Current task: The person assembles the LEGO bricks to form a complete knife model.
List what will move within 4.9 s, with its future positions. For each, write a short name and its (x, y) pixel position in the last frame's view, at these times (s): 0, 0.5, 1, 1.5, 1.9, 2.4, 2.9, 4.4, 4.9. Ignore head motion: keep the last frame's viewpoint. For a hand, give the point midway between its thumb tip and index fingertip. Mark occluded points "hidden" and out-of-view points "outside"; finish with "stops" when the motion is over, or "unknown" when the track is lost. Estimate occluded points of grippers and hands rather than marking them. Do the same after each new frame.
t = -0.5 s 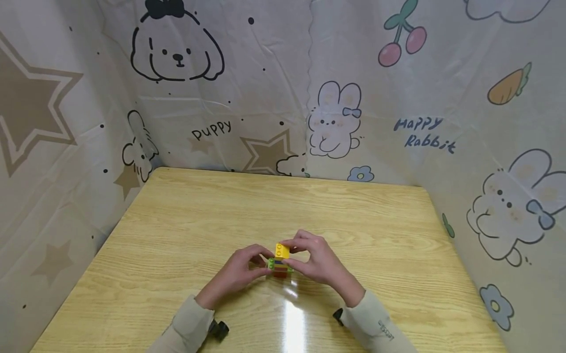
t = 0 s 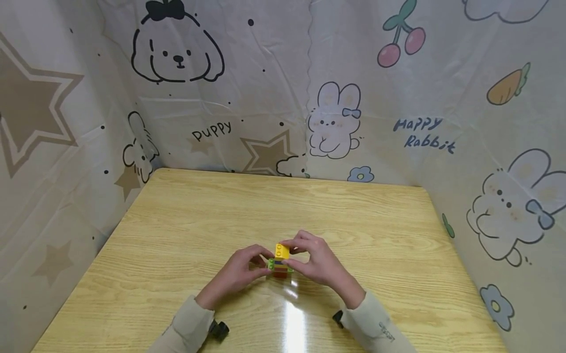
multicolored LEGO knife model: (280, 263) (282, 262) (282, 262) (282, 262) (282, 254) (285, 236) (287, 226) stops
left hand: (273, 262) (273, 262) (273, 263) (273, 262) (274, 255) (278, 237) (279, 226) stops
right hand: (281, 252) (284, 249) (289, 262) (290, 264) (291, 256) (292, 239) (293, 228) (294, 222) (294, 223)

